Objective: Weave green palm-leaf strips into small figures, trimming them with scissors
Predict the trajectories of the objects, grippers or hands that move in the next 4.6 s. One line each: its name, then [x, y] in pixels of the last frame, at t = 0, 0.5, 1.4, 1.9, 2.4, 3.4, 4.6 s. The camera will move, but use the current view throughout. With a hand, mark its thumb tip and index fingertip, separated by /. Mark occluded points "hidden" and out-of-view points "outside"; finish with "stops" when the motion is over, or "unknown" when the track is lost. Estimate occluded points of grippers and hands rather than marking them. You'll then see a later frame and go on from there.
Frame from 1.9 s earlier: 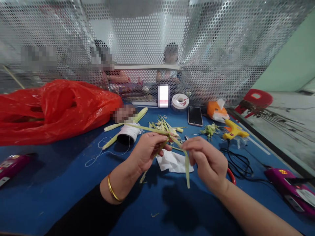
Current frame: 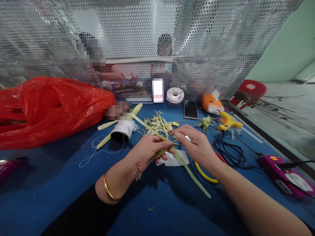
green palm-leaf strip weaving: [170, 142] [173, 146] [166, 136] [166, 138] [166, 136] [169, 137] [163, 137]
left hand: [177, 143]/[174, 149] [182, 154]/[181, 161] [169, 138]/[172, 135] [171, 139]/[171, 139] [170, 138]/[170, 135] [171, 139]/[169, 133] [164, 131]/[164, 134]
right hand: [175, 134]/[173, 141] [170, 144]/[175, 145] [162, 147]/[170, 160] [164, 152]/[174, 164] [163, 150]/[171, 163] [165, 148]/[170, 161] [172, 143]/[173, 152]

